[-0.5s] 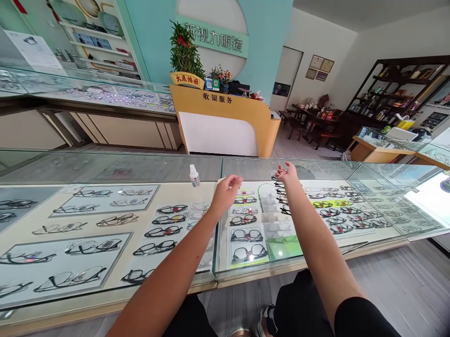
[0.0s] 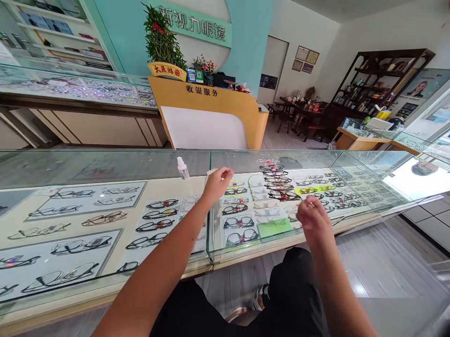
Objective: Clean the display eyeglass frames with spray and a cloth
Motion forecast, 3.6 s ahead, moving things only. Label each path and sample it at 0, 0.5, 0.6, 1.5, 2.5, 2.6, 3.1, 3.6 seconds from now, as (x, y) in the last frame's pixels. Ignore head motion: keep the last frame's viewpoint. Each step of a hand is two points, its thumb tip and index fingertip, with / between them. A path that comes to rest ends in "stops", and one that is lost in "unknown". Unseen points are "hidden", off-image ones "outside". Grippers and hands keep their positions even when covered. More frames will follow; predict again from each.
clear eyeglasses with red tag: (269, 162) (269, 162) (269, 162) (269, 162) (269, 162) (269, 162) (267, 161) (263, 144)
shallow white drawer: hidden (255, 259) (251, 261) (277, 267) stops
hinged glass display case door: (271, 234) (271, 234) (271, 234) (299, 273) (304, 286) stops
right hand: (301, 205)/(307, 202) (284, 245)/(285, 249) (283, 243)/(283, 247) (333, 266)/(330, 262) (292, 162)/(290, 163) (284, 158)/(282, 159) (271, 158)/(269, 158) (269, 145)/(267, 147)

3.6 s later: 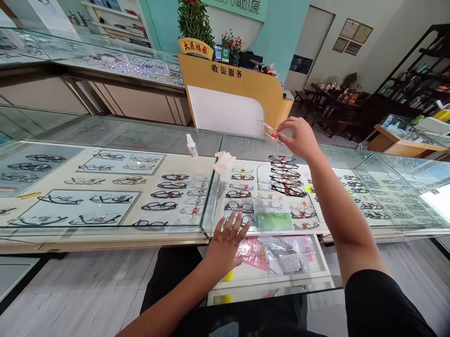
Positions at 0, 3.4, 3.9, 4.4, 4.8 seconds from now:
clear eyeglasses with red tag: (271, 132) hidden hidden (264, 170) (264, 170)
left hand: (246, 254)/(250, 222) (194, 227)/(203, 201) (196, 226)/(204, 201) stops

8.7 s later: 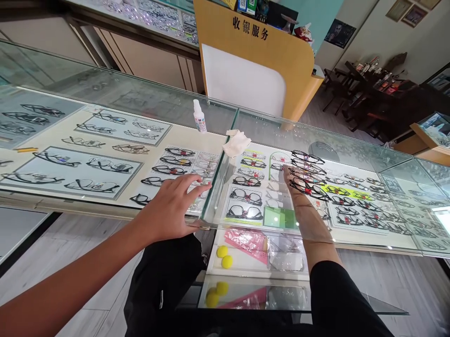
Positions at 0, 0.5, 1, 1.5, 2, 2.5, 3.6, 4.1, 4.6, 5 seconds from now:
black eyeglasses with red tag: (307, 157) (307, 157) (307, 157) (307, 157) (306, 155) (290, 172) hidden (281, 178) stops

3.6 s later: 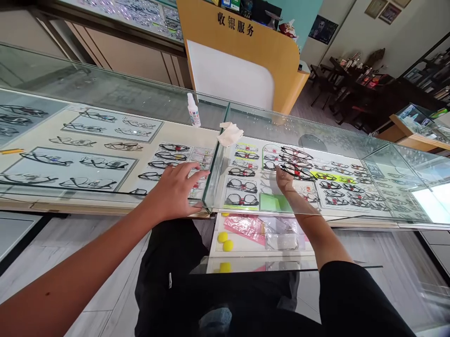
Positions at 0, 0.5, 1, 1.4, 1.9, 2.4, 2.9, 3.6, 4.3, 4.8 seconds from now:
dark brown eyeglasses with red tag: (297, 154) (297, 154) (297, 154) (297, 154) (297, 154) (294, 148) (240, 244) (269, 181) (274, 179) (276, 177)

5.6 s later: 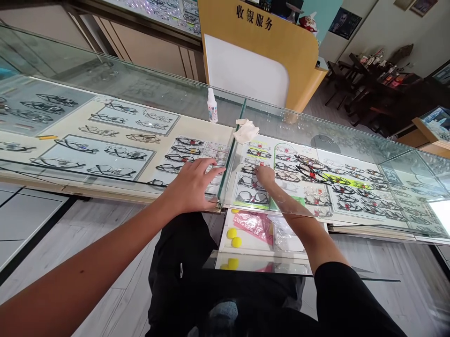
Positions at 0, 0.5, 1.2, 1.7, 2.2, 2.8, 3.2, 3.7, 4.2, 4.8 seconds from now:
black eyeglasses with red tag: (311, 162) (311, 162) (308, 161) (311, 149) (262, 247) (288, 187) stops
right hand: (257, 170)/(256, 171) (238, 235)/(244, 233) (317, 162)/(314, 161) (325, 156)/(318, 153) (275, 243)/(270, 240) (293, 192)/(292, 190) (285, 195)/(288, 189) (265, 224)/(266, 211) (320, 172)/(317, 170) (319, 174)/(316, 172)

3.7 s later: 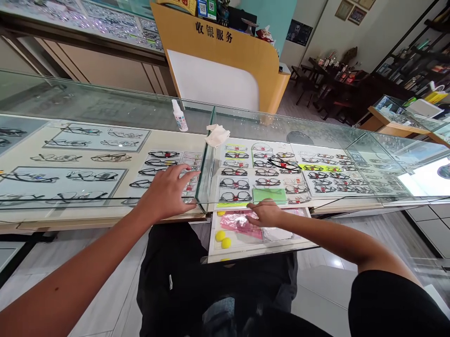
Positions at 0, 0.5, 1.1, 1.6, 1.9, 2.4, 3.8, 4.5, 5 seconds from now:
thick black eyeglasses with red tag: (283, 165) (282, 163) (280, 163) (255, 228) (267, 200) (267, 195) (274, 195) stops
right hand: (248, 218)/(249, 207) (287, 161)/(285, 160) (287, 164)/(285, 162) (264, 227)/(264, 224) (274, 200)/(273, 200) (269, 196)/(270, 192) (234, 195)/(236, 195) (236, 194)/(238, 194) (236, 201)/(238, 201)

